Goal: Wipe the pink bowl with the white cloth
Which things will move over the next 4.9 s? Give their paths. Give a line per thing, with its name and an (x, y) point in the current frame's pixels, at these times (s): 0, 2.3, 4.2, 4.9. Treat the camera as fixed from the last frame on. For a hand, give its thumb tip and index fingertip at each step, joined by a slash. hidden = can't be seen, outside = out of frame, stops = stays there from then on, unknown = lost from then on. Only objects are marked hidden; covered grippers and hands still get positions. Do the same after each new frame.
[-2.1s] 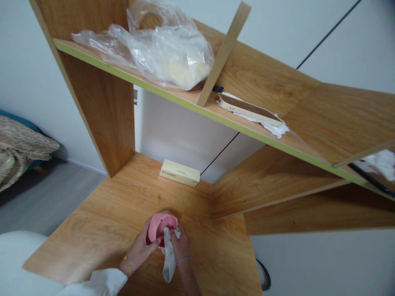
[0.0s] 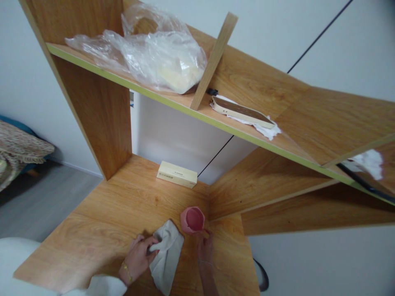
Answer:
white cloth: (166, 255) hidden (161, 263) (141, 250)

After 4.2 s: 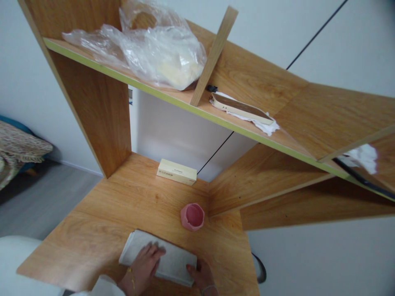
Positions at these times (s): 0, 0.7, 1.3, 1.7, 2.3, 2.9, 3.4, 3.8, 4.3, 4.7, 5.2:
white cloth: (162, 258) (143, 245) (146, 251) (163, 250) (189, 248) stops
left hand: (152, 263)/(164, 256) (136, 231)/(138, 235) (130, 246)/(134, 235) (144, 237)/(147, 226) (139, 235)/(143, 217) stops
right hand: (187, 268)/(190, 263) (132, 255)/(137, 250) (152, 257)/(155, 254) unknown

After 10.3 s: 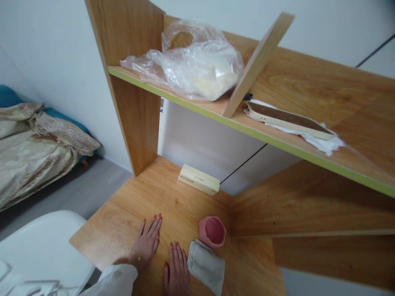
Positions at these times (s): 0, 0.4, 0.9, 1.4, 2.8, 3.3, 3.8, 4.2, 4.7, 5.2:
pink bowl: (212, 231) (212, 231) (212, 231) (212, 231) (209, 227) (166, 203) (162, 201) stops
white cloth: (206, 266) (206, 266) (206, 266) (206, 266) (163, 243) (150, 228) (150, 225) stops
left hand: (154, 236)/(163, 220) (155, 235)/(162, 219) (156, 235)/(161, 219) (156, 236)/(161, 218) (153, 231)/(155, 218) (144, 218)/(144, 210) (147, 219)/(149, 217) (150, 220)/(153, 214) (164, 261)/(179, 252) (160, 271)/(180, 260)
right hand: (169, 264)/(173, 247) (173, 264)/(172, 246) (172, 265)/(170, 246) (179, 267)/(181, 250) (206, 225)/(205, 228) (169, 204)/(169, 208) unknown

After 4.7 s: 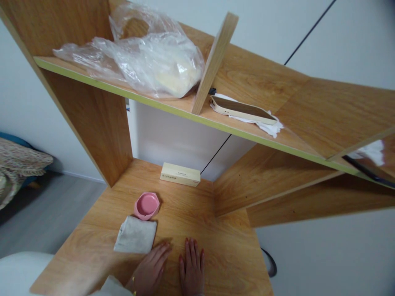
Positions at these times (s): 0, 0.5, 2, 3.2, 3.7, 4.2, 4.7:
left hand: (159, 264)/(172, 249) (156, 274)/(175, 256) (158, 274)/(176, 255) (158, 269)/(173, 256) (161, 271)/(174, 256) (161, 269)/(174, 256) (156, 268)/(174, 255)

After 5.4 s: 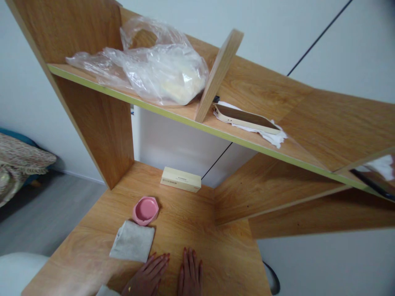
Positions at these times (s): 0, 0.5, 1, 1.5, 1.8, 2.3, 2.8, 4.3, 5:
left hand: (151, 279)/(171, 264) (153, 279)/(171, 266) (159, 279)/(171, 265) (161, 279)/(171, 264) (161, 279)/(170, 266) (160, 279)/(171, 266) (161, 278)/(170, 266) (161, 280)/(171, 266) (153, 278)/(172, 264)

